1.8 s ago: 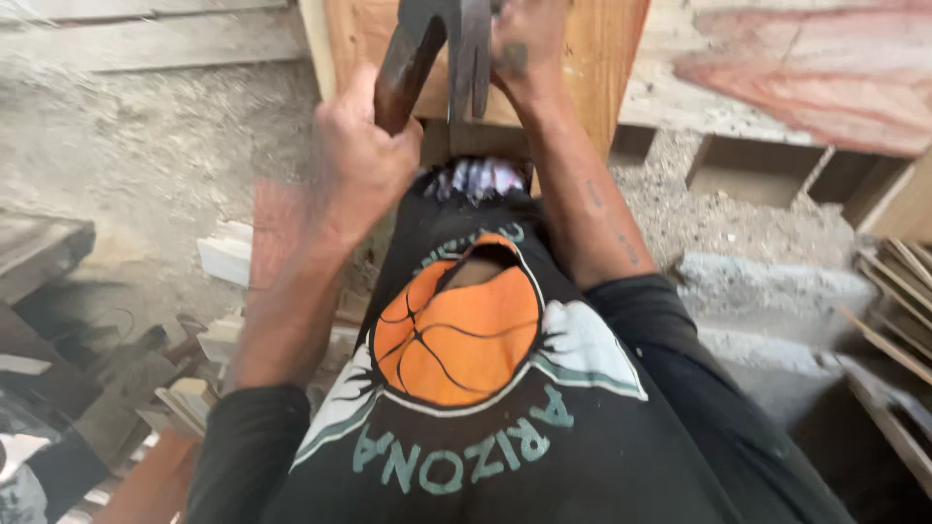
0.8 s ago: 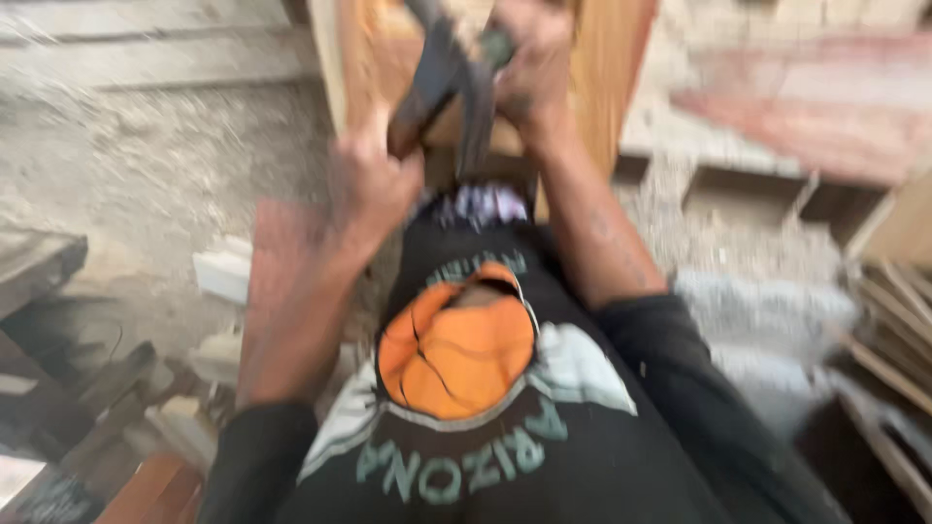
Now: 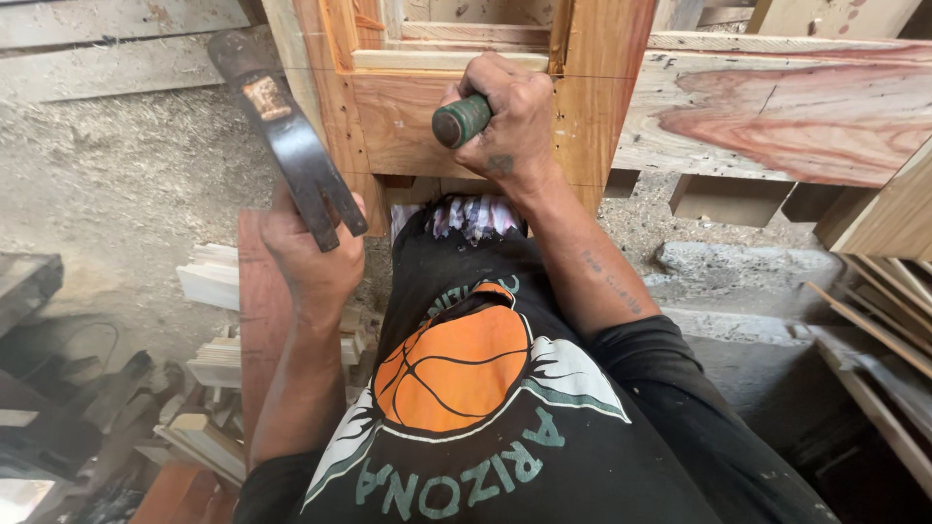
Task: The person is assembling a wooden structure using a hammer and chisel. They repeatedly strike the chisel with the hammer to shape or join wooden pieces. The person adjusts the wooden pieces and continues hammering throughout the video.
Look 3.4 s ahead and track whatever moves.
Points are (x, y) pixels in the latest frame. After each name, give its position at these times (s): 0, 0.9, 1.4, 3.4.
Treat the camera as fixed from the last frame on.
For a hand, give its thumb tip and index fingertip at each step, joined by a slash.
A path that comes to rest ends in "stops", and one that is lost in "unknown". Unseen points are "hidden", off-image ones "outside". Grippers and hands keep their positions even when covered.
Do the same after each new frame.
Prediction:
claw hammer: (299, 167) (428, 158) (492, 149) (399, 119)
green-handled chisel: (473, 114) (497, 113) hidden hidden
left hand: (352, 193)/(335, 188) (415, 195)/(402, 187) (444, 182)/(440, 161) (396, 159)/(387, 169)
right hand: (452, 88)/(474, 100) (470, 95)/(495, 108) (489, 65)/(512, 71) unknown

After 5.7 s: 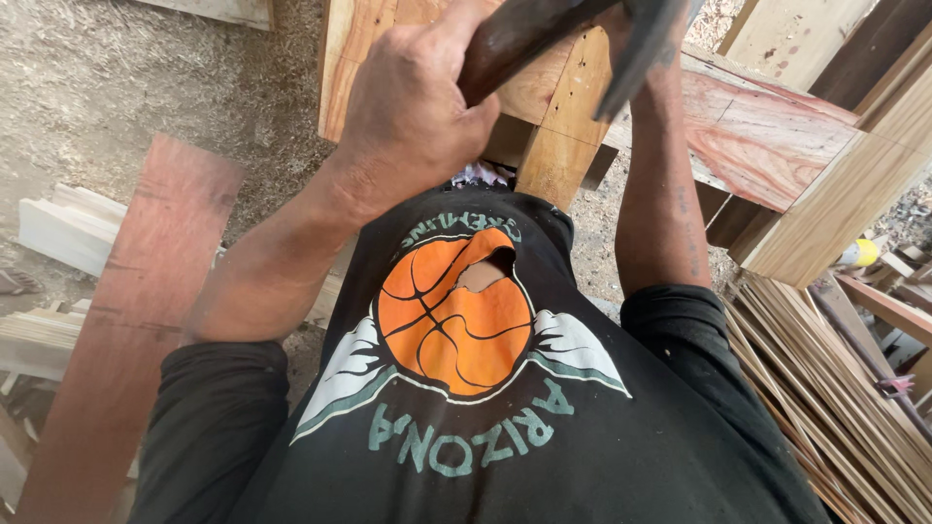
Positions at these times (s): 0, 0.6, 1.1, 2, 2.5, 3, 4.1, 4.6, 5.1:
claw hammer: (532, 32) (585, 8) outside (442, 51) outside outside outside outside (575, 43)
left hand: (486, 82)/(495, 30) (555, 48)/(543, 11) (425, 40)/(414, 13) (418, 98)/(413, 77) (537, 17)/outside (497, 22)/outside outside (583, 30)/outside (501, 61)/(511, 39)

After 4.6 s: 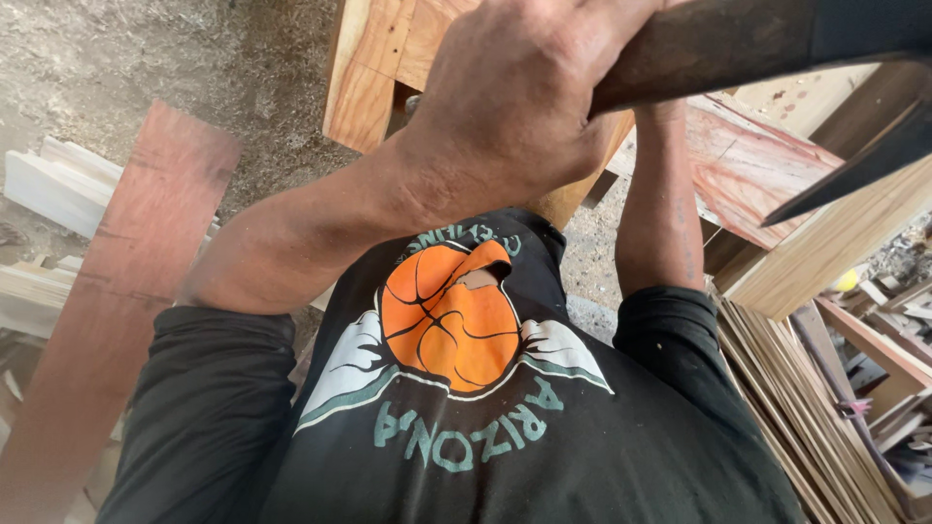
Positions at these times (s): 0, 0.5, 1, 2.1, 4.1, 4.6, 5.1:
claw hammer: (706, 51) (601, 82) (462, 116) (448, 116) (357, 61) (449, 63) (374, 43)
green-handled chisel: hidden hidden (809, 1) (567, 142) (514, 29) (517, 23) (521, 16)
left hand: (615, 91)/outside (525, 87)/(538, 68) (429, 136)/(436, 111) (522, 31)/(493, 33) (399, 76)/(387, 75) (447, 87)/(439, 75) (395, 74)/(386, 67)
right hand: (655, 9)/outside (676, 48)/(654, 39) outside (542, 113)/(564, 128) (515, 31)/(526, 38) unknown

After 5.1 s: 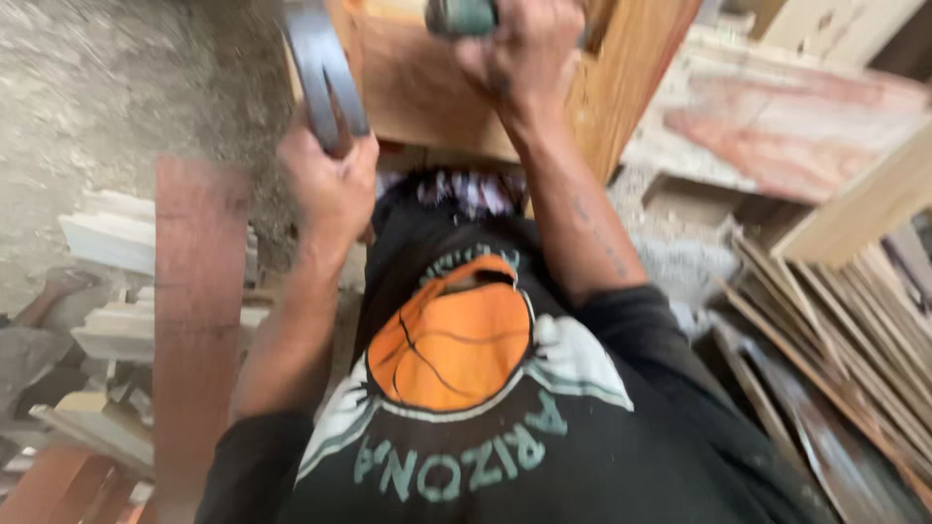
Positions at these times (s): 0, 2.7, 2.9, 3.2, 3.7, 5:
claw hammer: (328, 102) (672, 60) (587, 56) (466, 66) (438, 127) (455, 133)
green-handled chisel: (481, 15) hidden hidden (688, 21) outside (501, 55)
left hand: (358, 127)/(347, 122) (563, 88)/(577, 46) (525, 67)/(529, 43) (444, 111)/(432, 92) (420, 152)/(409, 137) (485, 93)/(508, 62)
right hand: (472, 18)/(491, 13) outside (666, 12)/outside outside/(659, 5) outside (615, 120)/(652, 93)

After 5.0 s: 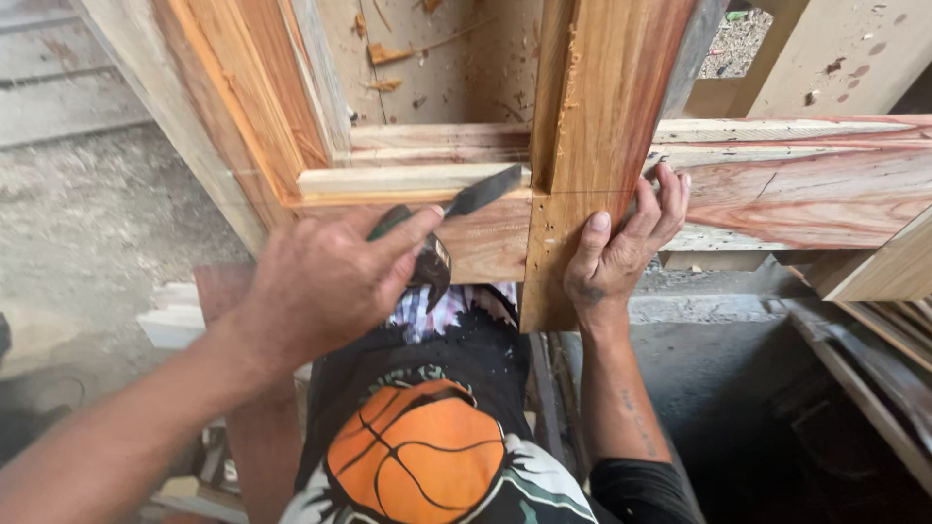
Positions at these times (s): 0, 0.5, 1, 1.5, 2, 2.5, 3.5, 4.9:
claw hammer: (425, 265) (425, 265) (425, 265) (425, 265) (425, 265) (425, 265) (425, 265) (247, 257)
green-handled chisel: (451, 207) (482, 208) (468, 200) (474, 189) (480, 182) (497, 174) (515, 101) (629, 210)
left hand: (442, 252)/(462, 209) (464, 251)/(472, 209) (451, 243)/(461, 200) (462, 223)/(470, 190) (455, 213)/(463, 180) (479, 203)/(476, 186) (499, 108)/(500, 96) (305, 256)/(298, 248)
right hand: (601, 214)/(639, 175) (603, 204)/(635, 165) (604, 194)/(632, 159) (601, 198)/(634, 159) (611, 187)/(639, 148) (606, 184)/(639, 146) (626, 154)/(645, 128) (603, 225)/(608, 220)

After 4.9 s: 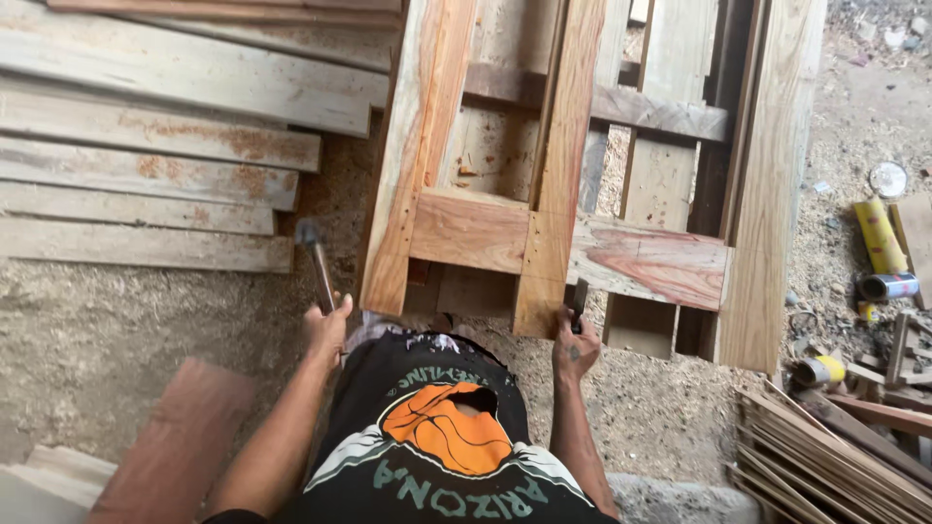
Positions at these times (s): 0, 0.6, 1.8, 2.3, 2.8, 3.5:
claw hammer: (320, 277) (276, 255) (489, 270) (521, 293) (485, 290) (511, 283)
green-handled chisel: (578, 306) hidden (679, 361) (718, 346) (691, 351) (715, 284)
narrow wooden frame: (488, 146) (469, 54) (595, 164) (639, 250) (621, 256) (644, 237)
left hand: (355, 293)/(347, 296) (322, 260)/(326, 275) (495, 308)/(483, 290) (516, 336)/(487, 303) (494, 320)/(477, 326) (525, 315)/(510, 316)
right hand: (563, 309)/(566, 323) (502, 271)/(515, 279) (647, 378)/(683, 373) (683, 359)/(694, 374) (663, 356)/(667, 369) (726, 316)/(711, 279)

